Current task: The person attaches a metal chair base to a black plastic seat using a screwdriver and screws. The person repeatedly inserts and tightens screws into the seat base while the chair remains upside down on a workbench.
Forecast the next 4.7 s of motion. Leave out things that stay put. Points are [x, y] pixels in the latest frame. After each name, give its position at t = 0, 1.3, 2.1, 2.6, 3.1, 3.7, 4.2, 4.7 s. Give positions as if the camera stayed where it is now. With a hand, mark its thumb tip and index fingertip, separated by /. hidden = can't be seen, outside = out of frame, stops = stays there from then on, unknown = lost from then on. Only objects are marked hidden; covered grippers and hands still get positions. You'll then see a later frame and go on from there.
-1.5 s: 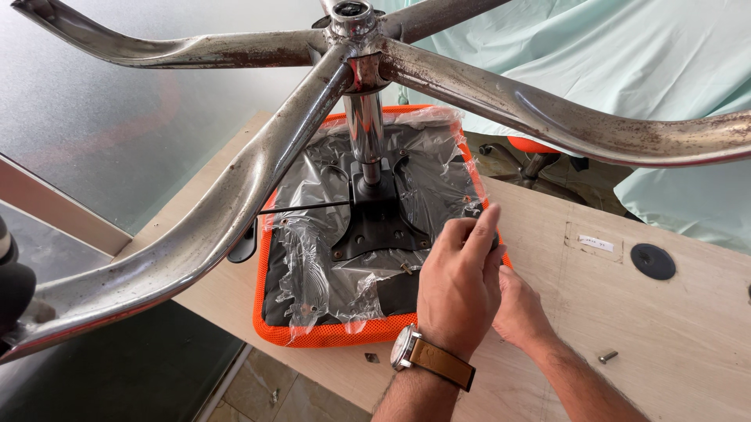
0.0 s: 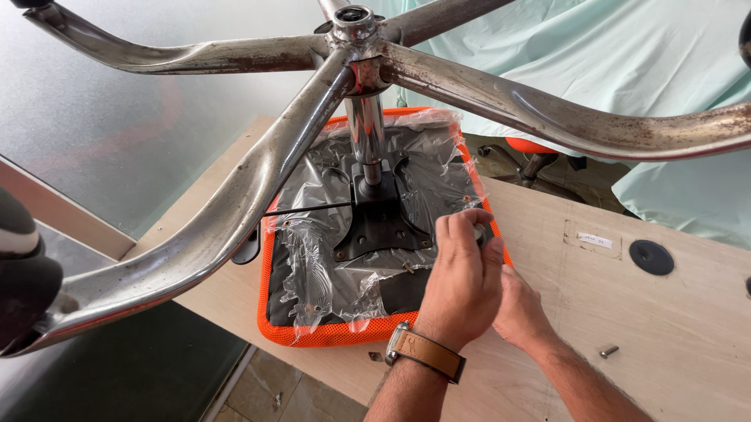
black-handled screwdriver with silver cap: [481, 234] [419, 260] [420, 245] [372, 214] [375, 211] [379, 211] [411, 182] [423, 184]
small metal screw: hidden [465, 281] [436, 277] [439, 269] [432, 240] [429, 239] [432, 237] [436, 239]
left hand: [497, 239]/[485, 216] [440, 253]/[426, 237] [432, 252]/[423, 216] [388, 215]/[375, 187] [387, 215]/[373, 186] [391, 213]/[375, 183] [422, 188]/[411, 149] [431, 188]/[424, 145]
right hand: [474, 291]/[482, 275] [468, 287]/[468, 285] [432, 287]/[436, 271] [435, 273]/[442, 266] [435, 247]/[434, 235] [428, 246]/[425, 235] [430, 245]/[433, 224] [432, 247]/[434, 226]

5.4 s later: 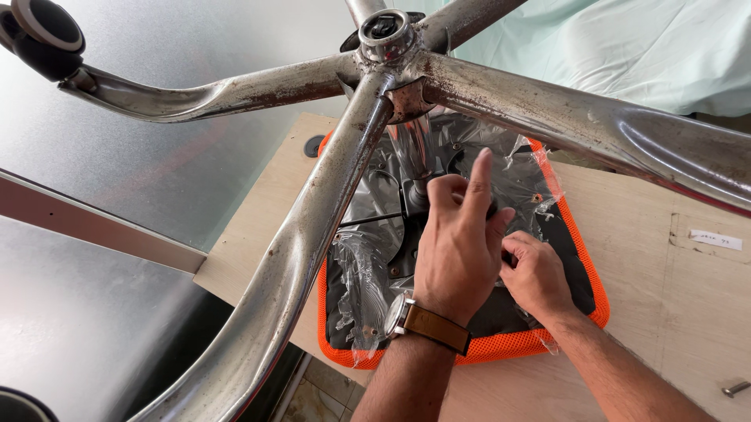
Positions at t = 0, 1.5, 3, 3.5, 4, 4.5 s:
black-handled screwdriver with silver cap: [488, 212] [493, 210] [489, 195] [495, 197] [489, 212] [490, 222]
left hand: [505, 211]/[483, 150] [507, 207]/[500, 166] [502, 205]/[486, 167] [514, 206]/[493, 175] [509, 207]/[489, 176] [513, 215]/[489, 180]

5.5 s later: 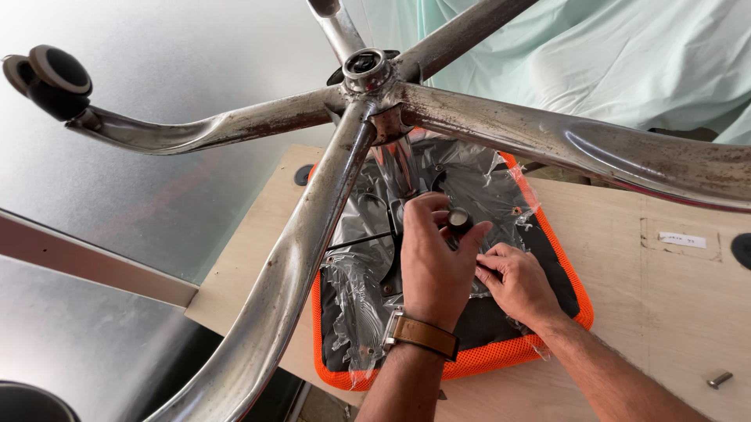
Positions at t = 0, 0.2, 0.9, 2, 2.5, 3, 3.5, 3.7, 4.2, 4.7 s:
black-handled screwdriver with silver cap: [458, 226] [448, 223] [464, 217] [454, 215] [445, 222] [451, 220] [468, 220] [470, 216] [472, 220] [442, 230]
left hand: [487, 226]/[446, 201] [469, 222]/[440, 209] [490, 208]/[458, 198] [464, 201]/[459, 196] [475, 223]/[449, 188] [471, 221]/[453, 192] [475, 221]/[453, 173] [480, 221]/[454, 167] [494, 218]/[467, 205] [463, 214]/[447, 203]

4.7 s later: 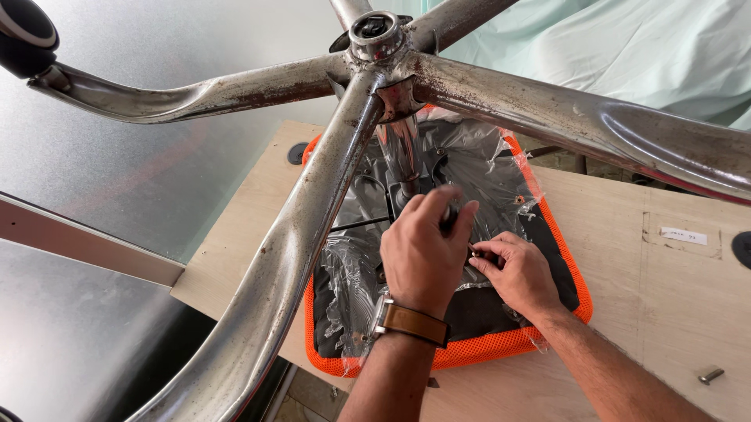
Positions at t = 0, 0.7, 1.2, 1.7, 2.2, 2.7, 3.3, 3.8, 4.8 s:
black-handled screwdriver with silver cap: [449, 219] [462, 211] [498, 215] [472, 207] [471, 219] [478, 217] [500, 219] [520, 221] [500, 209]
left hand: [473, 204]/[455, 190] [471, 209]/[464, 188] [514, 213]/[503, 199] [489, 198]/[481, 189] [492, 211]/[472, 196] [497, 209]/[481, 192] [523, 223]/[515, 200] [527, 229]/[525, 205] [519, 207]/[500, 201]
right hand: [472, 261]/[476, 251] [475, 264]/[478, 251] [484, 261]/[489, 256] [478, 265]/[485, 256] [478, 265]/[484, 255] [478, 261]/[485, 256] [494, 253]/[497, 254] [485, 261]/[491, 251] [483, 256]/[487, 253]

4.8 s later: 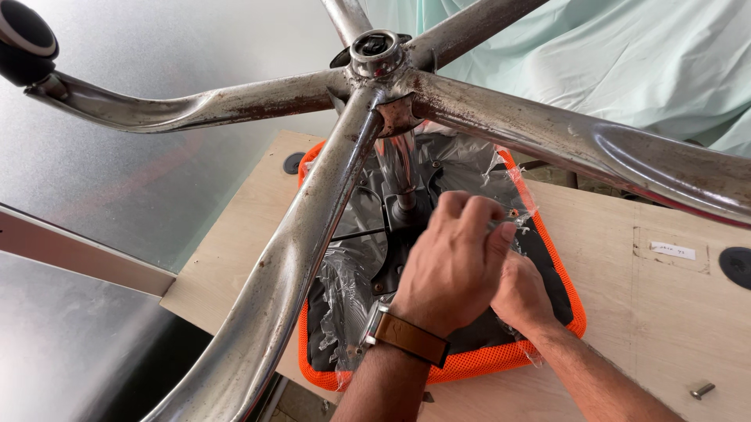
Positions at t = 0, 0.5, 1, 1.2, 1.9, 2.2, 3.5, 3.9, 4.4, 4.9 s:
black-handled screwdriver with silver cap: [495, 226] [479, 226] [473, 230] [457, 224] [425, 251] [428, 251] [469, 220] [474, 225] [475, 202] [468, 212]
left hand: [514, 224]/[495, 217] [494, 216]/[474, 220] [499, 233]/[485, 213] [489, 227]/[468, 206] [445, 251]/[429, 225] [448, 251]/[431, 225] [493, 220]/[474, 186] [505, 225]/[477, 189] [481, 209]/[469, 150] [475, 224]/[461, 161]
right hand: [478, 268]/[482, 265] [475, 274]/[493, 281] [479, 273]/[490, 276] [473, 270]/[476, 261] [475, 266]/[475, 248] [472, 272]/[471, 261] [472, 267]/[478, 263] [473, 268]/[481, 265] [471, 268]/[478, 264] [472, 271]/[475, 259]

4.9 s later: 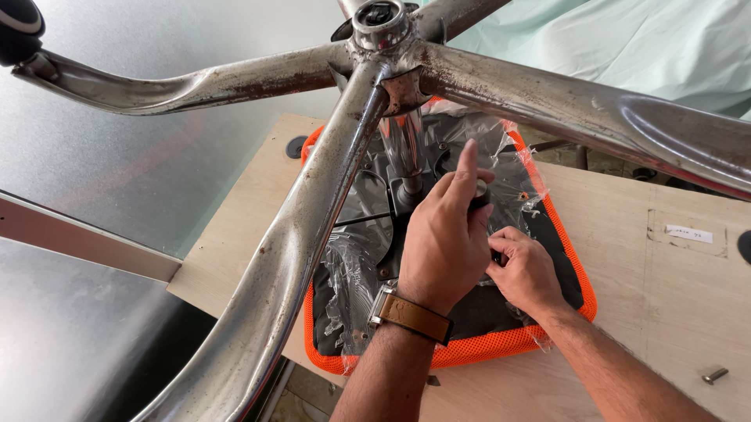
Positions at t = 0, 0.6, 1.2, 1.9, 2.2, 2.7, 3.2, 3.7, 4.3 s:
black-handled screwdriver with silver cap: [479, 196] [465, 203] [477, 213] [478, 212] [480, 212] [489, 203] [481, 207] [487, 177] hidden
left hand: [486, 209]/[474, 142] [474, 201]/[465, 168] [499, 218]/[476, 187] [502, 204]/[488, 176] [507, 208]/[487, 165] [512, 211]/[484, 166] [504, 213]/[480, 171] [520, 203]/[514, 161] [528, 186]/[502, 138]
right hand: [477, 259]/[481, 248] [482, 258]/[482, 250] [482, 260]/[488, 259] [488, 257]/[494, 259] [485, 253]/[489, 243] [484, 259]/[494, 257] [485, 257]/[495, 257] [487, 256]/[488, 241] [483, 249]/[489, 248]

